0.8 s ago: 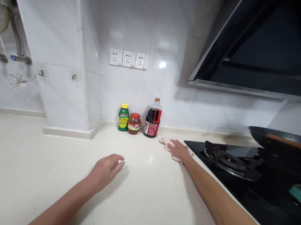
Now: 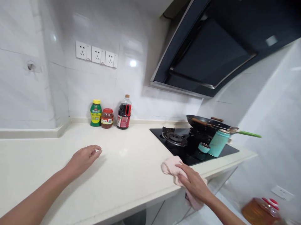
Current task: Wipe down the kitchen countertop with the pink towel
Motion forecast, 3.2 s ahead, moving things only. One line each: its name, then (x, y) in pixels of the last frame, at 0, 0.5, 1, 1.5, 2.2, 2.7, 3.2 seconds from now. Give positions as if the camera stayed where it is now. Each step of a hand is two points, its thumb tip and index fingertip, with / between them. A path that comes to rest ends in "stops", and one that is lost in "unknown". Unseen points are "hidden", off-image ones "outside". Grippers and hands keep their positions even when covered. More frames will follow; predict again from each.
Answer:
pink towel: (181, 176) (192, 163) (172, 154) (181, 183) (141, 168) (121, 195) (164, 189)
left hand: (100, 151)/(101, 151) (100, 150)/(100, 151) (102, 151)/(101, 151) (102, 153)/(102, 153) (105, 154)/(105, 154) (112, 174)/(112, 167) (182, 211)/(172, 183)
right hand: (180, 175)/(175, 166) (192, 155)/(190, 153) (167, 151)/(166, 145) (183, 181)/(177, 172) (134, 167)/(135, 156) (138, 167)/(133, 161) (177, 162)/(173, 162)

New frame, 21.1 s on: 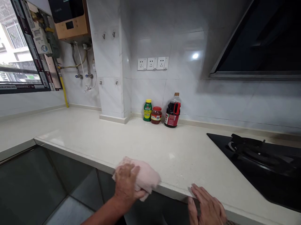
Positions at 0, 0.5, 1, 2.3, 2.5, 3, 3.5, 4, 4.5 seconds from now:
pink towel: (139, 177) (180, 192) (153, 183) (156, 182) (163, 184) (236, 201) (173, 174) (222, 183) (185, 144)
left hand: (144, 187)/(138, 168) (179, 213)/(183, 194) (139, 158)/(141, 153) (143, 162)/(145, 157) (143, 163)/(144, 157) (144, 167)/(144, 158) (143, 164)/(144, 157) stops
right hand: (190, 201)/(192, 189) (173, 202)/(174, 184) (136, 184)/(139, 163) (136, 180)/(142, 166) (152, 185)/(154, 173) (228, 178)/(226, 175) (161, 161)/(163, 152) (217, 173)/(213, 163) (179, 136)/(186, 135)

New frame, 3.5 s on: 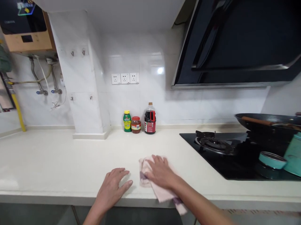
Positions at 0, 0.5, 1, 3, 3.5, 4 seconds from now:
pink towel: (160, 183) (199, 178) (166, 148) (128, 147) (95, 165) (142, 158)
right hand: (147, 173)/(148, 162) (194, 170)/(189, 161) (159, 143)/(165, 140) (122, 144)/(125, 139) (91, 171)/(91, 162) (137, 155)/(137, 150)

